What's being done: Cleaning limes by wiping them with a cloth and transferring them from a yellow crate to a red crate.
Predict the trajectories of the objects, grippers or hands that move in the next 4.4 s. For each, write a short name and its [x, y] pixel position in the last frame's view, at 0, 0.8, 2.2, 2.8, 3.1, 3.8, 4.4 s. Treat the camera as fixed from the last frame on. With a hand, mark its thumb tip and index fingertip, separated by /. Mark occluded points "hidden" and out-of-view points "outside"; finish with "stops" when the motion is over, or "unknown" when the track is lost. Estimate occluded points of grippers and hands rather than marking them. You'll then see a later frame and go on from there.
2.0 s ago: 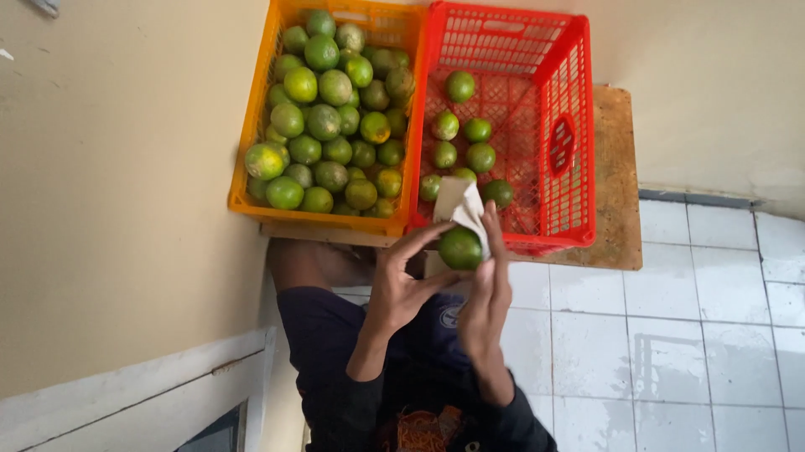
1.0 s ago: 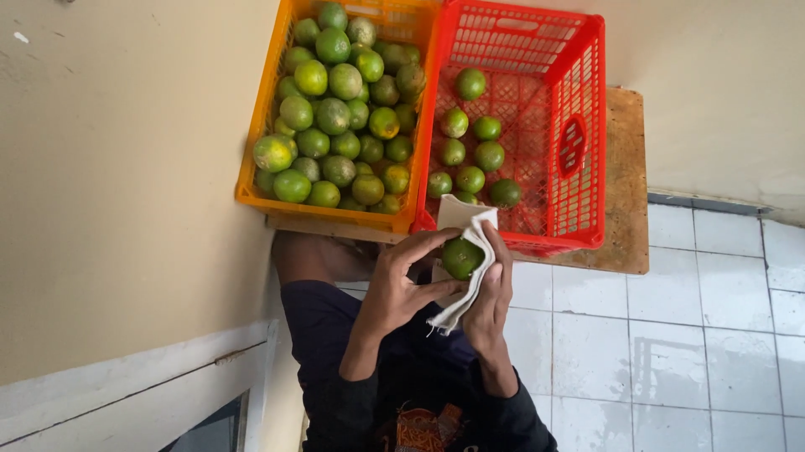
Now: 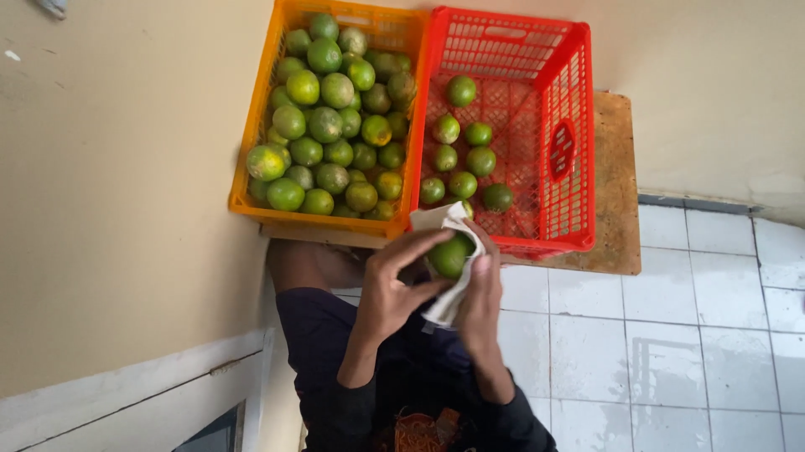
green lime: [450, 255] [448, 246] [468, 260] [461, 245] [469, 259] [444, 250] [446, 238]
white cloth: [465, 257] [465, 255] [479, 231] [477, 258] [480, 237] [458, 217] [463, 250]
left hand: [460, 280]/[452, 229] [459, 268]/[443, 218] [479, 288]/[467, 232] [468, 272]/[452, 220] [479, 289]/[472, 235] [456, 268]/[449, 225] [457, 263]/[441, 216]
right hand: [480, 259]/[465, 222] [477, 260]/[467, 216] [499, 271]/[496, 227] [481, 268]/[490, 222] [512, 254]/[485, 215] [461, 247]/[452, 210] [468, 258]/[470, 214]

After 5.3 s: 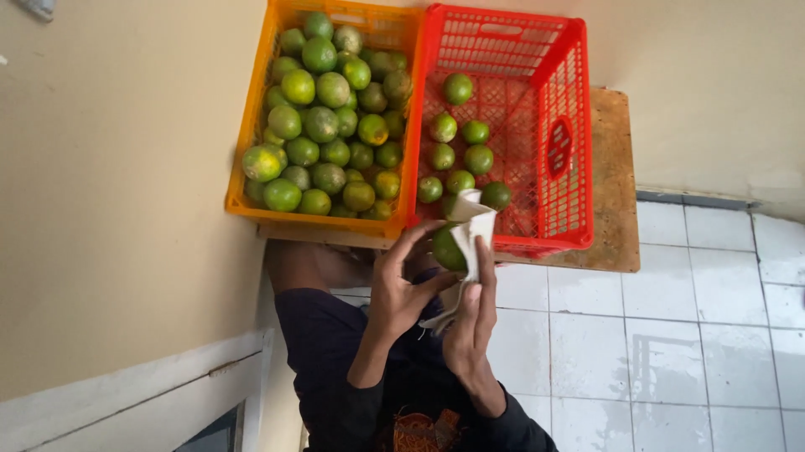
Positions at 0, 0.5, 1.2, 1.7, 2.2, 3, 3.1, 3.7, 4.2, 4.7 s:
green lime: [449, 247] [470, 262] [459, 244] [465, 262] [454, 247] [446, 245] [429, 245] [432, 246] [454, 256] [450, 249]
white cloth: [469, 241] [487, 230] [479, 239] [479, 220] [456, 221] [455, 213] [445, 225] [445, 214] [447, 221] [452, 215]
left hand: [469, 276]/[450, 222] [480, 292]/[469, 230] [467, 271]/[450, 218] [478, 293]/[465, 230] [465, 278]/[448, 218] [460, 270]/[441, 221] [450, 261]/[432, 217] [453, 265]/[436, 218] [469, 286]/[448, 227] [464, 285]/[437, 225]
right hand: [472, 283]/[474, 237] [507, 277]/[512, 229] [469, 269]/[493, 224] [510, 259]/[488, 215] [486, 261]/[476, 221] [473, 260]/[463, 211] [438, 284]/[442, 230] [445, 257]/[438, 208] [498, 248]/[455, 213] [480, 263]/[473, 214]

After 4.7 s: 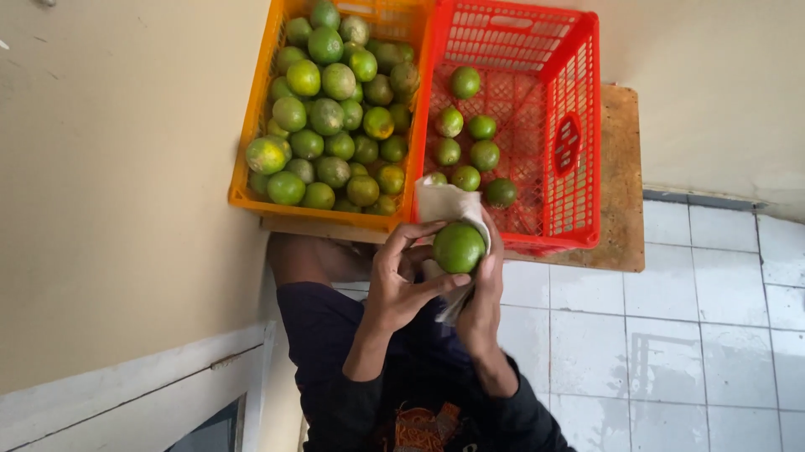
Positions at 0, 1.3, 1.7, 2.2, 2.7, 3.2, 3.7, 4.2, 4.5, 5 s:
green lime: [458, 247] [464, 237] [458, 235] [476, 260] [466, 235] [475, 250] [461, 241] [460, 242] [453, 234] [472, 242]
white cloth: [462, 213] [480, 246] [477, 235] [496, 238] [484, 243] [492, 237] [481, 251] [477, 238] [469, 238] [487, 219]
left hand: [471, 283]/[446, 222] [477, 264]/[457, 211] [466, 260]/[445, 231] [484, 292]/[470, 237] [477, 269]/[459, 222] [486, 281]/[478, 219] [471, 262]/[454, 200] [471, 269]/[455, 216] [468, 260]/[443, 196] [486, 274]/[469, 212]
right hand: [489, 263]/[483, 213] [514, 260]/[497, 213] [501, 256]/[483, 208] [524, 252]/[503, 206] [502, 256]/[502, 212] [515, 246]/[487, 220] [499, 253]/[480, 215] [488, 248]/[476, 206] [475, 258]/[472, 214] [507, 241]/[486, 217]

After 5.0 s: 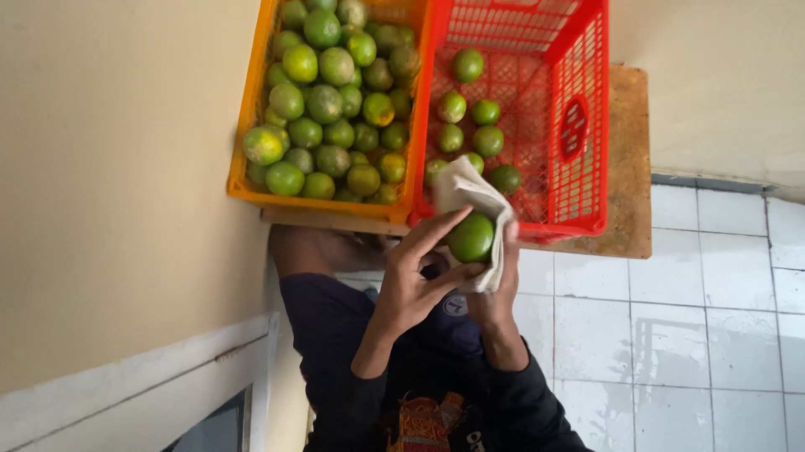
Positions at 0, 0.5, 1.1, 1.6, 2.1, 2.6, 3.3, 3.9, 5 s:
green lime: [470, 237] [447, 233] [449, 246] [462, 244] [454, 238] [451, 241] [456, 238] [469, 250] [464, 240]
white cloth: [485, 213] [463, 231] [462, 226] [471, 220] [471, 228] [466, 224] [479, 236] [489, 218] [479, 231]
left hand: [485, 270]/[467, 207] [461, 257]/[445, 208] [467, 265]/[462, 217] [481, 276]/[460, 213] [464, 261]/[451, 213] [463, 268]/[455, 222] [471, 268]/[454, 214] [475, 287]/[466, 227] [464, 269]/[463, 221]
right hand: [507, 235]/[485, 211] [470, 252]/[479, 209] [479, 230]/[457, 198] [496, 236]/[467, 205] [475, 257]/[475, 218] [472, 247]/[465, 211] [460, 265]/[481, 231] [519, 240]/[494, 192] [485, 251]/[484, 211]

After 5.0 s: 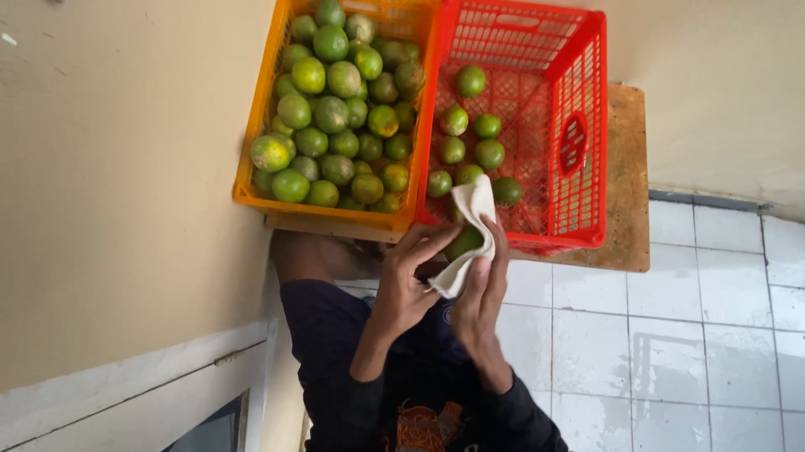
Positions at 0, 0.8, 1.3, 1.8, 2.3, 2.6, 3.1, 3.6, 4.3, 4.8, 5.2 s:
green lime: [463, 242] [470, 252] [458, 233] [437, 237] [443, 246] [438, 252] [446, 248] [446, 239] [461, 250] [448, 235] [445, 231]
white cloth: [478, 234] [486, 230] [472, 215] [454, 238] [462, 223] [454, 232] [457, 223] [461, 225] [459, 216] [466, 231] [464, 231]
left hand: [462, 271]/[462, 223] [471, 278]/[474, 224] [466, 258]/[456, 206] [448, 255]/[436, 212] [457, 262]/[446, 216] [454, 262]/[446, 219] [462, 266]/[453, 222] [457, 263]/[445, 216] [473, 281]/[455, 218] [461, 257]/[448, 209] [454, 249]/[440, 206]
right hand: [484, 252]/[482, 214] [509, 245]/[491, 209] [496, 236]/[472, 203] [448, 272]/[460, 231] [462, 259]/[459, 218] [454, 266]/[456, 225] [479, 234]/[451, 201] [471, 257]/[463, 215] [505, 242]/[468, 208] [471, 265]/[478, 223] [464, 256]/[476, 213]

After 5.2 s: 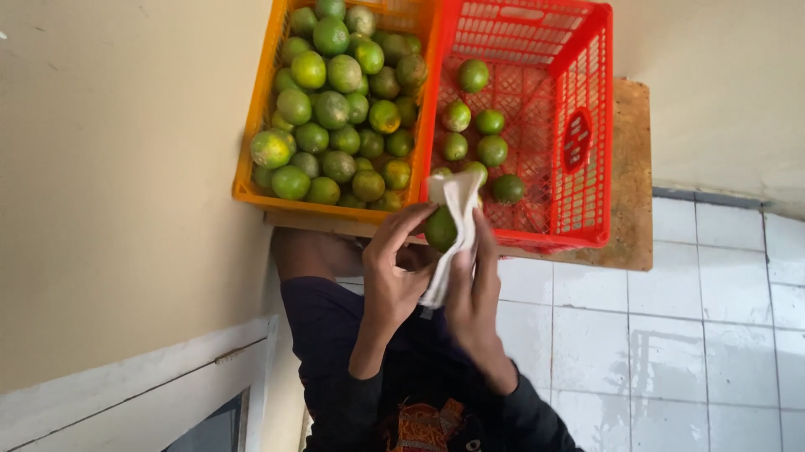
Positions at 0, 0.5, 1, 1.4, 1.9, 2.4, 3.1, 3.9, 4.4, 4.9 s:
green lime: [441, 229] [438, 232] [456, 245] [450, 243] [453, 249] [454, 234] [463, 243] [436, 237] [458, 250] [460, 269]
white cloth: [460, 229] [459, 227] [467, 221] [460, 220] [448, 213] [472, 236] [472, 213] [451, 222] [474, 239] [473, 244]
left hand: [450, 246]/[436, 202] [454, 252]/[443, 206] [460, 272]/[457, 220] [465, 276]/[449, 220] [464, 279]/[444, 224] [460, 260]/[447, 211] [474, 268]/[467, 216] [441, 249]/[437, 215] [468, 275]/[456, 226] [467, 303]/[463, 243]
right hand: [461, 255]/[473, 210] [448, 262]/[461, 219] [486, 246]/[465, 204] [479, 238]/[458, 201] [454, 279]/[458, 216] [481, 256]/[488, 208] [506, 230]/[481, 196] [454, 250]/[451, 213] [479, 269]/[479, 225] [484, 262]/[464, 231]

